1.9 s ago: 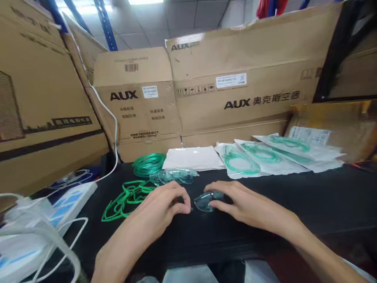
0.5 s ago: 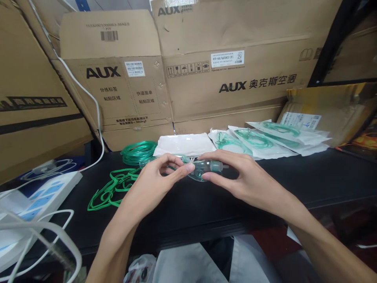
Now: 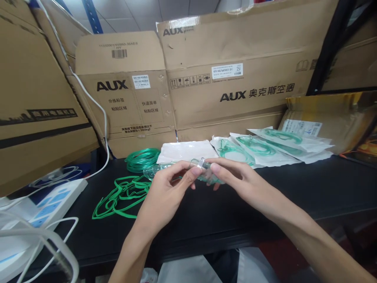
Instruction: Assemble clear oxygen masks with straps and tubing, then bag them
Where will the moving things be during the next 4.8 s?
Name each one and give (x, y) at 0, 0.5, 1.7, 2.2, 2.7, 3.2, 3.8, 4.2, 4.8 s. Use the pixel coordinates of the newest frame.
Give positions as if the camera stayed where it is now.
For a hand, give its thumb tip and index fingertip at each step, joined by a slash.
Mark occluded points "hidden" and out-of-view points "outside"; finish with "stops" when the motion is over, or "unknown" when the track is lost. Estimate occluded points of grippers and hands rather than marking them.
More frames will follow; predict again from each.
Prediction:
clear oxygen mask: (206, 171) (208, 179) (212, 184) (215, 180) (214, 185) (210, 186) stops
metal nose clip: (200, 166) (204, 167) (207, 174) (210, 175) (211, 180) (209, 180) (206, 180) (205, 180) (203, 178)
left hand: (201, 169)/(203, 178) (201, 170)/(203, 173) (204, 179)/(201, 178) (213, 183)/(208, 178) (212, 184)/(208, 187) (209, 185)/(206, 186) (206, 182)/(203, 183) (205, 185)/(203, 186) (202, 183)/(204, 186)
right hand: (210, 168)/(201, 166) (215, 175)/(216, 168) (211, 180)/(207, 176) (218, 169)/(212, 171) (221, 172)/(219, 179) (211, 185)/(213, 186) (212, 179)/(205, 180) (212, 177)/(200, 179) (211, 181)/(204, 183)

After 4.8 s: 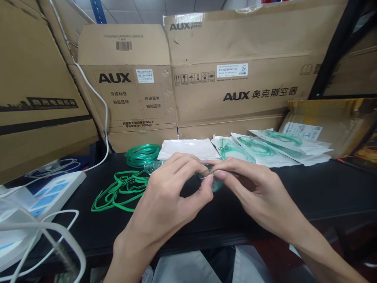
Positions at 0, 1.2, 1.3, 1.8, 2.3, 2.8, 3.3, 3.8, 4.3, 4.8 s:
clear oxygen mask: (213, 179) (224, 186) (223, 185) (218, 195) (215, 195) (209, 190) (209, 190) (212, 186) stops
metal nose clip: (209, 173) (218, 183) (218, 183) (217, 192) (214, 188) (212, 174) (203, 185) hidden hidden hidden
green elastic strap: hidden hidden hidden hidden hidden hidden (157, 199) (157, 199) (142, 169) (165, 98)
left hand: (207, 178)/(210, 181) (220, 190)/(219, 187) (219, 189)/(218, 186) (220, 198)/(216, 198) (215, 190)/(212, 192) (212, 178)/(210, 178) (156, 166)/(157, 170) (139, 199)/(143, 189) (123, 199)/(124, 199) (117, 194)/(118, 193)
right hand: (217, 177)/(209, 179) (222, 182)/(223, 183) (223, 184)/(224, 185) (222, 193)/(220, 193) (221, 182)/(217, 190) (214, 169)/(209, 174) (208, 197)/(202, 180) (167, 197)/(172, 196) (154, 154)/(156, 162) (173, 16)/(175, 24)

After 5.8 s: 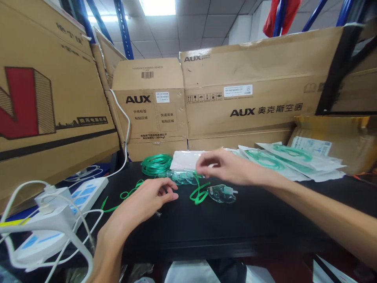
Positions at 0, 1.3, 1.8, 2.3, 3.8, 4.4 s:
green elastic strap: (199, 192) (206, 240) (207, 244) (219, 252) (223, 206) (210, 198)
left hand: (180, 195)/(178, 193) (222, 220)/(220, 226) (222, 221)/(220, 226) (226, 225)/(220, 227) (220, 212)/(219, 213) (223, 200)/(223, 210)

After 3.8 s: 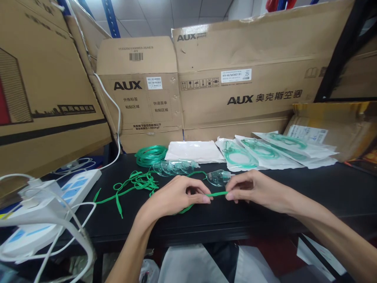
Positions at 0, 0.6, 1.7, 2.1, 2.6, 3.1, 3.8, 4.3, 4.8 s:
clear oxygen mask: (219, 178) (220, 178) (221, 167) (221, 167) (219, 170) (217, 172) (219, 177) (218, 182) (220, 184)
green elastic strap: (217, 194) (203, 187) (197, 175) (197, 174) (208, 176) (214, 174) (214, 176) (222, 175) (220, 177)
left hand: (213, 200)/(213, 202) (216, 189)/(216, 198) (212, 172)/(215, 174) (212, 171)/(214, 177) (216, 174)/(218, 184) (216, 173)/(218, 185) (215, 171)/(216, 188) (216, 176)/(215, 193) (217, 178)/(213, 195)
right hand: (226, 198)/(228, 201) (222, 177)/(221, 167) (224, 168)/(220, 161) (224, 168)/(220, 162) (222, 168)/(218, 166) (220, 173)/(216, 170) (221, 175)/(218, 180) (234, 163)/(234, 169) (230, 166)/(229, 170)

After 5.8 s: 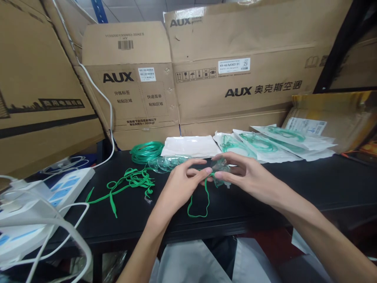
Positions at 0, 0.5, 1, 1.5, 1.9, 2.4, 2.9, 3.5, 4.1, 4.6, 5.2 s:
clear oxygen mask: (220, 171) (230, 178) (230, 181) (229, 181) (221, 166) (217, 164) (218, 162) (216, 167) (218, 172) (222, 177) (216, 177)
green elastic strap: (199, 211) (211, 210) (209, 220) (219, 233) (219, 205) (213, 200) (213, 201) (214, 200) (217, 202) (221, 207) (213, 206)
left hand: (212, 168)/(208, 163) (195, 182)/(209, 172) (199, 180)/(212, 175) (205, 179)/(205, 185) (205, 165)/(208, 165) (202, 162)/(204, 162) (204, 163)/(206, 163) (207, 163)/(204, 165) (210, 168)/(208, 171) (217, 170)/(215, 165) (217, 172)/(214, 166)
right hand: (215, 176)/(211, 163) (227, 189)/(215, 172) (231, 194)/(217, 176) (230, 192)/(218, 178) (222, 175)/(215, 160) (217, 175)/(214, 159) (218, 173)/(217, 158) (224, 160)/(215, 160) (217, 162)/(211, 160) (218, 162)/(216, 164) (218, 160)/(215, 164)

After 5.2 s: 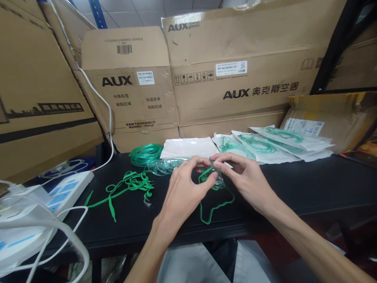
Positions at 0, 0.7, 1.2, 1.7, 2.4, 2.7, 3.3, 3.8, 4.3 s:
clear oxygen mask: (214, 179) (206, 175) (204, 175) (207, 167) (210, 166) (213, 162) (232, 152) (207, 124) (234, 27)
green elastic strap: (212, 208) (209, 164) (202, 177) (201, 168) (205, 178) (203, 185) (218, 182) (207, 159) (204, 65)
coil of green tubing: (146, 152) (146, 152) (146, 152) (146, 152) (146, 152) (146, 152) (152, 149) (145, 147) (136, 124)
left hand: (215, 175)/(213, 168) (208, 174)/(208, 167) (205, 166)/(202, 168) (201, 162)/(200, 170) (207, 169)/(198, 165) (212, 175)/(202, 164) (153, 155)/(152, 153) (146, 142)/(143, 142) (128, 118)/(125, 119)
right hand: (216, 163)/(214, 166) (233, 149)/(230, 151) (218, 161)/(216, 155) (212, 164)/(212, 156) (214, 168)/(212, 153) (217, 165)/(210, 148) (230, 161)/(227, 147) (208, 128)/(203, 125) (245, 3)/(236, 24)

